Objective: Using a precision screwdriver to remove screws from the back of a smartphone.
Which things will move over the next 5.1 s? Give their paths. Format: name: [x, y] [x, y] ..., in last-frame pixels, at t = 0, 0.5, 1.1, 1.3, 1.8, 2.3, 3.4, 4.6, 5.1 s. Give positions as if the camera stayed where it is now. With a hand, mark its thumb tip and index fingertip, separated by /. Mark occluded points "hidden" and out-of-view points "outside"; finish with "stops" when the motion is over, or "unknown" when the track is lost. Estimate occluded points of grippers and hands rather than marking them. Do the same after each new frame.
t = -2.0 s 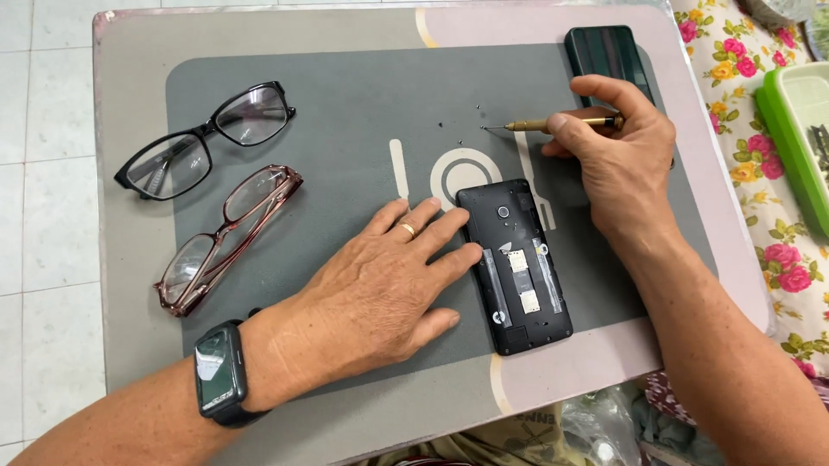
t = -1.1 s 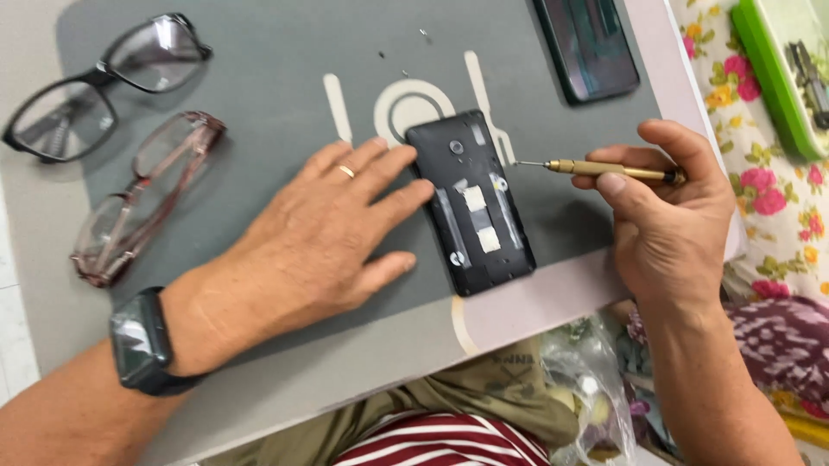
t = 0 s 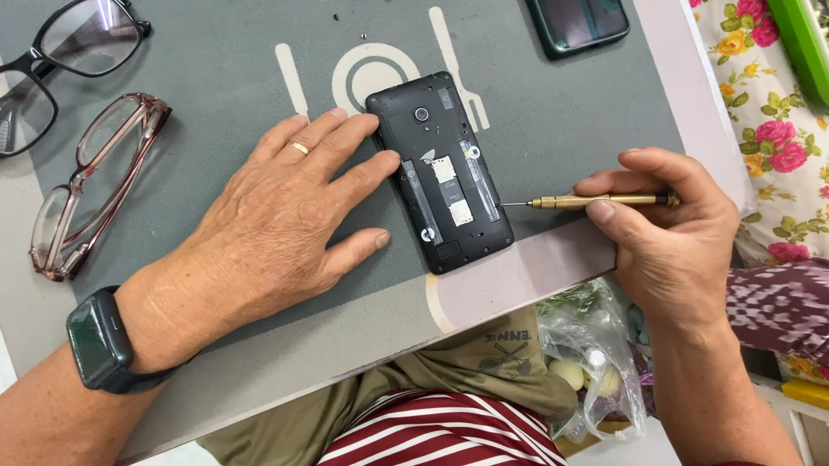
brass precision screwdriver: [589, 201] [588, 202] [589, 201] [589, 198] [589, 198] [587, 199] [594, 199] [584, 228] [558, 234]
right hand: [592, 208]/[623, 157] [588, 206]/[621, 159] [592, 199]/[620, 150] [594, 192]/[619, 145] [591, 185]/[612, 147] [587, 187]/[609, 147] [596, 181]/[633, 136] [567, 222]/[586, 199] [575, 260]/[573, 254]

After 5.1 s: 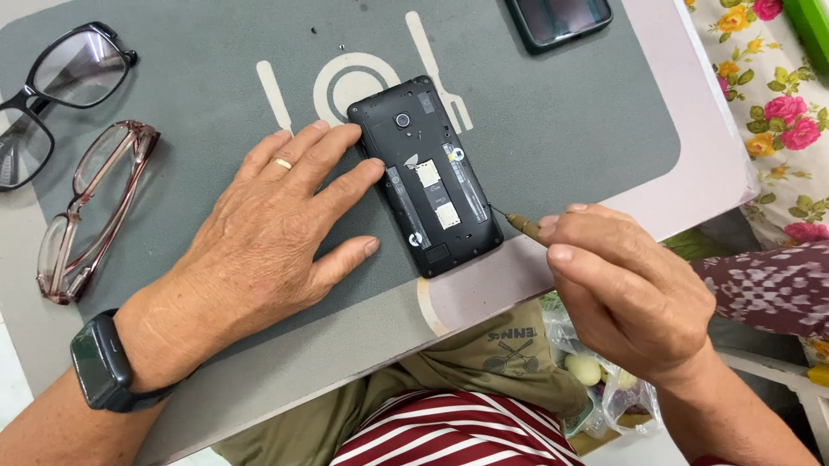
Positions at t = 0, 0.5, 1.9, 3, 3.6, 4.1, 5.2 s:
brass precision screwdriver: [541, 233] [577, 231] [626, 129] [601, 117] [573, 121] [558, 124] [580, 204]
tiny screw: hidden hidden hidden hidden [474, 114] [472, 114] [491, 209]
left hand: [370, 244]/[374, 168] [372, 244]/[379, 166] [470, 99]/[433, 133] [460, 112]/[432, 124] [347, 151]/[351, 133] [350, 166]/[348, 131] [382, 196]/[364, 133]
right hand: [561, 258]/[556, 252] [576, 243]/[610, 218] [612, 128]/[652, 62] [623, 109]/[633, 91] [589, 111]/[591, 92] [576, 113]/[579, 96] [596, 209]/[604, 161]

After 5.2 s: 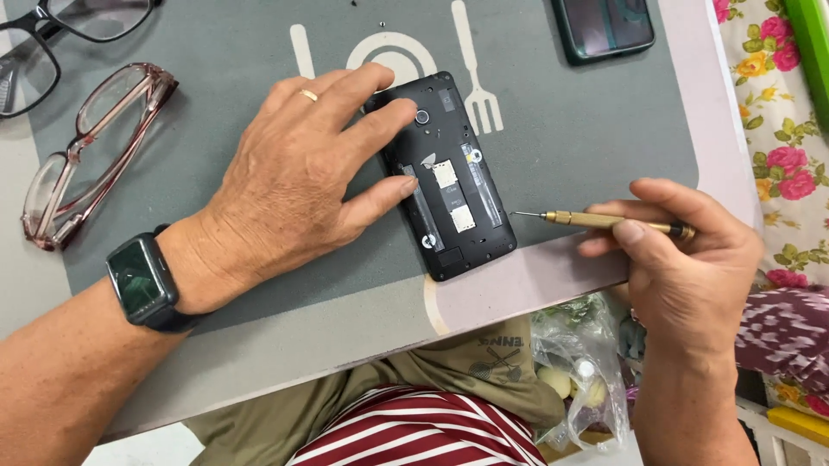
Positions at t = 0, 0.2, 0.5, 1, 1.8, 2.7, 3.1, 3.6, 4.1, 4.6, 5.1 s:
brass precision screwdriver: [601, 221] [596, 220] [594, 221] [591, 221] [591, 222] [523, 201] [534, 207] [516, 208] [552, 194] [532, 201] [511, 208]
left hand: [408, 184]/[403, 115] [409, 191]/[409, 120] [412, 191]/[411, 121] [414, 192]/[410, 123] [411, 191]/[410, 123] [408, 191]/[407, 121] [408, 193]/[406, 122] [408, 196]/[409, 124] [413, 198]/[410, 125] [452, 288]/[460, 193] [452, 279]/[472, 219]
right hand: [617, 229]/[632, 182] [608, 226]/[625, 184] [604, 225]/[619, 184] [601, 226]/[617, 188] [602, 229]/[616, 190] [533, 175]/[495, 156] [561, 211]/[497, 173] [532, 183]/[496, 156] [520, 206]/[491, 131] [551, 205]/[470, 191] [530, 187]/[483, 166]

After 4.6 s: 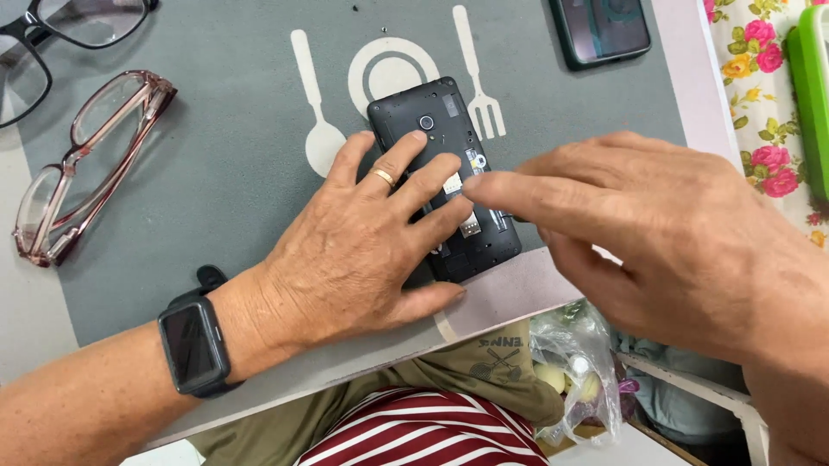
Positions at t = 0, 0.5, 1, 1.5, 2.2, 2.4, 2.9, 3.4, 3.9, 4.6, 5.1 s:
brass precision screwdriver: [540, 206] [519, 213] [523, 216] [521, 209] [531, 209] [525, 209] [518, 209] [547, 206] [574, 204] stops
left hand: [457, 292]/[465, 197] [457, 283]/[477, 223] [462, 286]/[475, 225] [464, 285]/[477, 222] [465, 286]/[469, 223] [462, 282]/[464, 225] [462, 287]/[475, 224] [461, 284]/[471, 222] [448, 302]/[477, 188] [444, 296]/[462, 206] [443, 300]/[466, 213]
right hand: [559, 210]/[479, 197] [538, 192]/[492, 172] [560, 208]/[469, 175] [545, 196]/[486, 170] [565, 193]/[502, 156] [530, 186]/[517, 164] [544, 198]/[498, 168] [556, 233]/[476, 198] [537, 199]/[527, 154] [551, 214]/[497, 212] [538, 199]/[533, 156]

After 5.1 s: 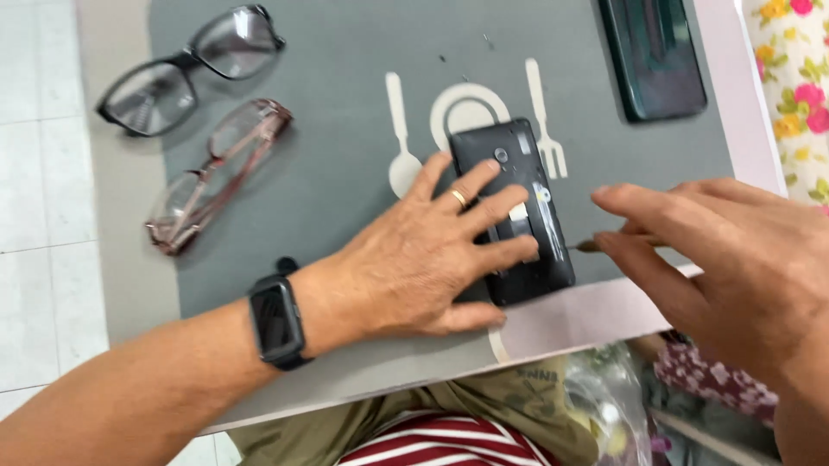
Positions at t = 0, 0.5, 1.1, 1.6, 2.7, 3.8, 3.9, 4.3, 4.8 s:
brass precision screwdriver: [635, 241] [594, 244] [599, 241] hidden hidden hidden hidden hidden hidden
left hand: [498, 322]/[529, 243] [501, 321]/[529, 245] [537, 325]/[541, 285] [535, 350]/[542, 305] [482, 232]/[475, 140] [478, 294]/[452, 154] [480, 292]/[456, 153] stops
right hand: [601, 236]/[601, 197] [599, 231]/[600, 203] [618, 239]/[587, 193] [624, 260]/[568, 235] [627, 250]/[584, 221] [629, 226]/[591, 219] [592, 227]/[603, 202] [622, 220]/[593, 204] [637, 227]/[607, 221]

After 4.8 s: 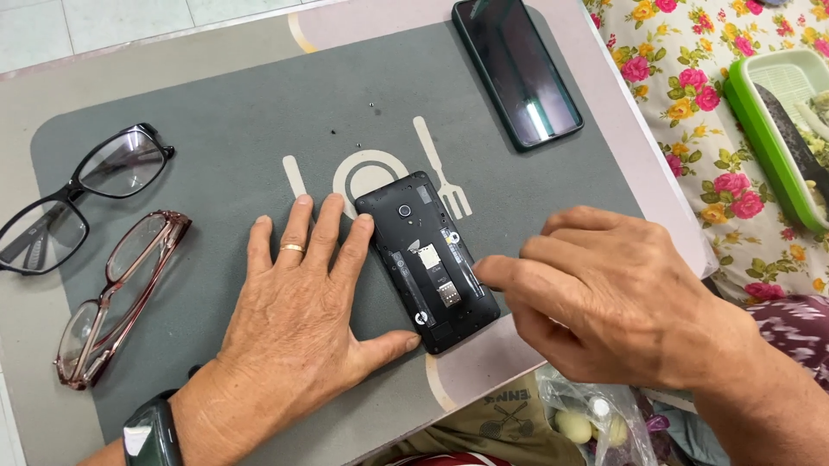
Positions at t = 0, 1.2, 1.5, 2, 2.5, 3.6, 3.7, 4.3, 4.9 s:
right hand: [514, 269]/[486, 270] [518, 297]/[469, 284] [519, 286]/[476, 291] [499, 273]/[480, 259] [501, 304]/[466, 284] [506, 287]/[484, 270] [513, 289]/[482, 275] [507, 287]/[482, 267] [523, 295]/[478, 284]

